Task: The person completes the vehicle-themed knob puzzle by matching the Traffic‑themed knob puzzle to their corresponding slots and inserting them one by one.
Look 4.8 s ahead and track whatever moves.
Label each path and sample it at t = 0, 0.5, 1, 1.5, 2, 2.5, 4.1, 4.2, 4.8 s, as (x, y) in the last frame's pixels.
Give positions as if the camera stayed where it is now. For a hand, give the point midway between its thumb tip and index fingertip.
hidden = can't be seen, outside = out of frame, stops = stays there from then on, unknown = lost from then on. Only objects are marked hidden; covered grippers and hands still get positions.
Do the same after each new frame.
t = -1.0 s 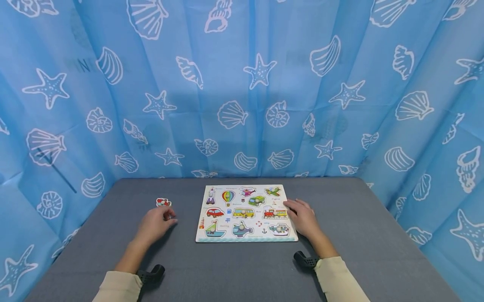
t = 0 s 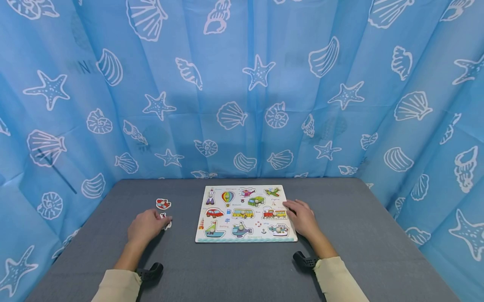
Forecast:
pink helicopter puzzle piece: (165, 221) (166, 219) (172, 212) (185, 202) (199, 194) (213, 190) (247, 193) (246, 192) (243, 195)
left hand: (169, 224) (170, 223) (178, 216) (190, 206) (204, 198) (219, 194) (249, 197) stops

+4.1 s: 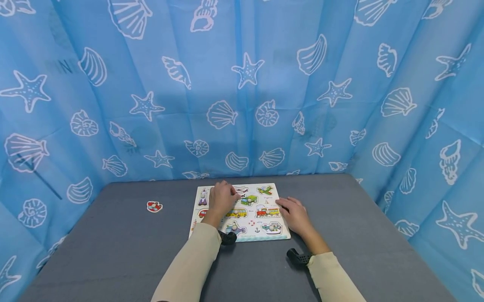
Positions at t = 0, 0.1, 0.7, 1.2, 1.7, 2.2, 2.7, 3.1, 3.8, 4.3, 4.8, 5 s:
left hand: (242, 197) (242, 197) (240, 197) (243, 195) (244, 194) (243, 192) (243, 193) (241, 193) (232, 196) (218, 202) (197, 204) (189, 205)

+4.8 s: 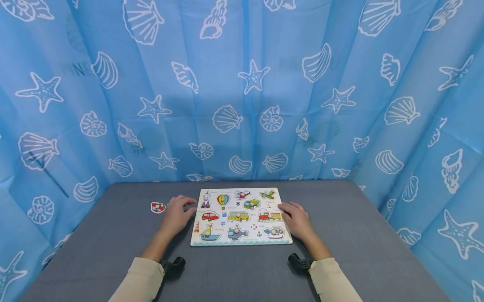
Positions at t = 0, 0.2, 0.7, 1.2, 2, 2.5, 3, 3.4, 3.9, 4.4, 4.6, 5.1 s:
red car puzzle piece: (158, 207) (158, 207) (159, 207) (158, 207) (158, 208) (159, 208) (165, 205) (174, 208) (187, 211) (198, 215) (202, 215) (210, 216)
left hand: (200, 206) (192, 206) (172, 206) (163, 206) (163, 207) (163, 207) (169, 205) (179, 207) (193, 212) (203, 216) (207, 216) (214, 216)

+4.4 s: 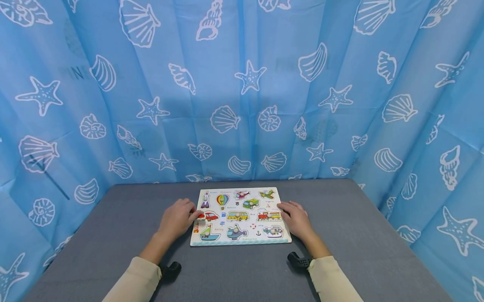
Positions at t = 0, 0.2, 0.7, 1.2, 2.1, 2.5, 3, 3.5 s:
red car puzzle piece: (197, 215) (201, 215) (210, 216) stops
left hand: (202, 216) (206, 216) (213, 216) stops

